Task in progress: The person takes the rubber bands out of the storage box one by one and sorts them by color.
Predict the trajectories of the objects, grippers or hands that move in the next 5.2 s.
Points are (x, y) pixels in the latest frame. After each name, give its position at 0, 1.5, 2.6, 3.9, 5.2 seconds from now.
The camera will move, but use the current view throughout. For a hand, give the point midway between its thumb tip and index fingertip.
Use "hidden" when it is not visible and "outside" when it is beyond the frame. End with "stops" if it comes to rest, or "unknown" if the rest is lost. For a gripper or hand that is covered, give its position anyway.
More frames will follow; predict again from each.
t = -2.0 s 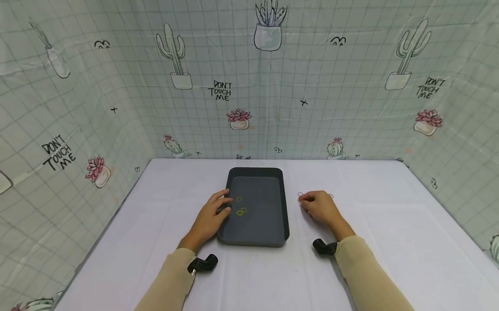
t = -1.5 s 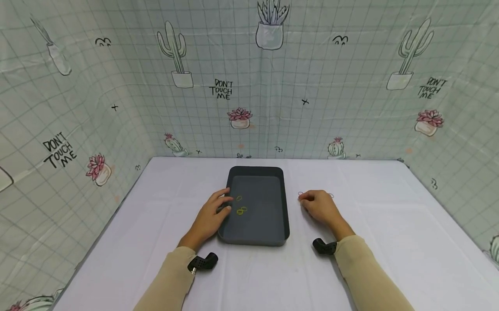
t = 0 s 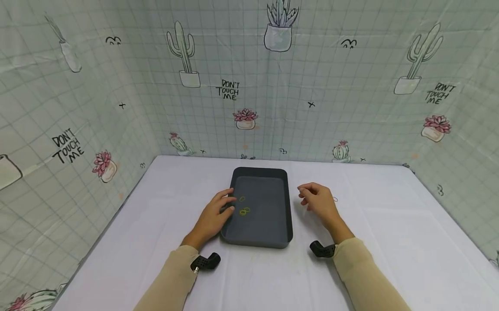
yellow rubber band: (247, 210) (247, 210) (247, 210) (247, 210) (266, 191)
right hand: (300, 189) (258, 193) (254, 202) (251, 209) (267, 188)

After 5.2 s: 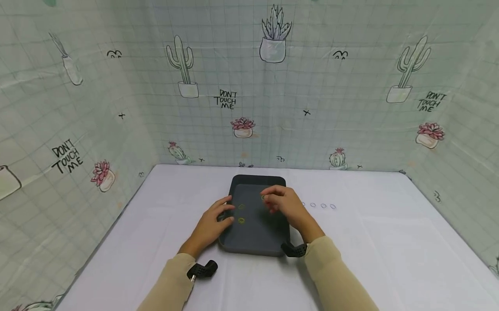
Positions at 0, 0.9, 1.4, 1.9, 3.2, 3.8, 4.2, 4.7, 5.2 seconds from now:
yellow rubber band: (263, 198) (280, 196) (298, 200) (311, 202) (311, 212) stops
right hand: (264, 195) (281, 194) (299, 196) (313, 196) (313, 211) (311, 211) (311, 211) (312, 212) (315, 211)

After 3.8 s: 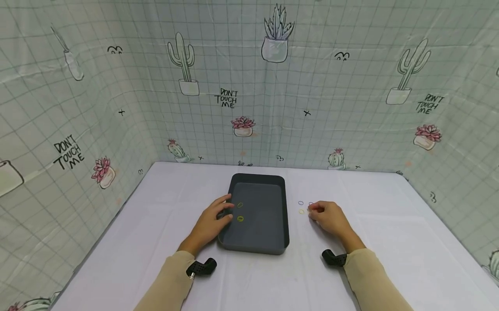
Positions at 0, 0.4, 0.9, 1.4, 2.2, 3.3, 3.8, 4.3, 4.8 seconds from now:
right hand: (310, 210) (310, 210) (311, 211) (314, 210) (313, 209) (321, 204) (317, 200) (306, 198) (290, 193)

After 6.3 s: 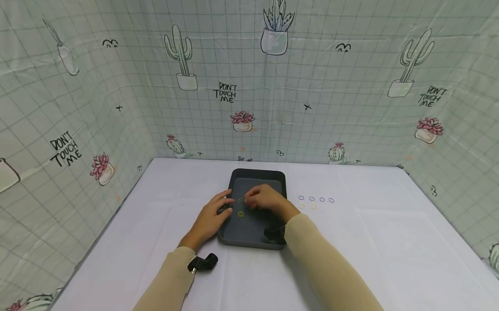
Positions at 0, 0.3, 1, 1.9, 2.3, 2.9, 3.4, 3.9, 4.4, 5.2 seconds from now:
yellow rubber band: (241, 213) (241, 213) (240, 213) (242, 211) (243, 208) (247, 200) (258, 194) (268, 192) (282, 192) (307, 194)
right hand: (247, 200) (243, 207) (244, 211) (246, 209) (247, 204) (249, 196) (260, 192) (270, 191) (283, 190) (309, 189)

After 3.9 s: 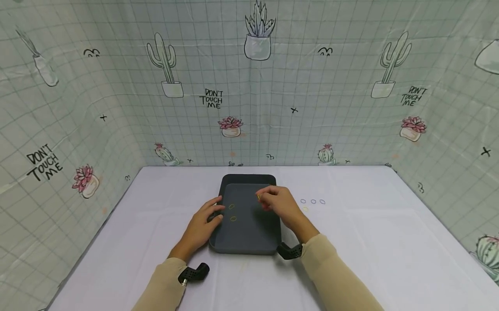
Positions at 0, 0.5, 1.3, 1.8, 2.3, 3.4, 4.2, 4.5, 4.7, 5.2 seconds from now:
yellow rubber band: (258, 196) (271, 196) (297, 196) (308, 196) (314, 200) (315, 206) stops
right hand: (260, 195) (272, 193) (298, 192) (308, 193) (315, 194) (315, 202) stops

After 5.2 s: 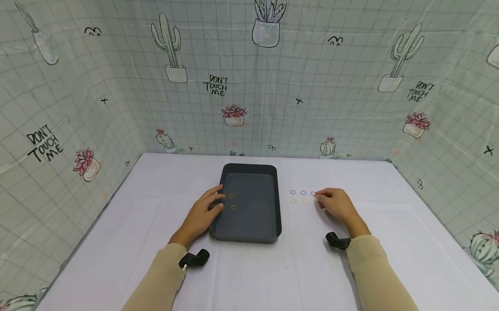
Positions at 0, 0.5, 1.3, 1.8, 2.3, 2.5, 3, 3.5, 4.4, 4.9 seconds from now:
right hand: (317, 195) (318, 197) (317, 197) (319, 197) (319, 193) (318, 193) (304, 187) (273, 185) (238, 195) (235, 203)

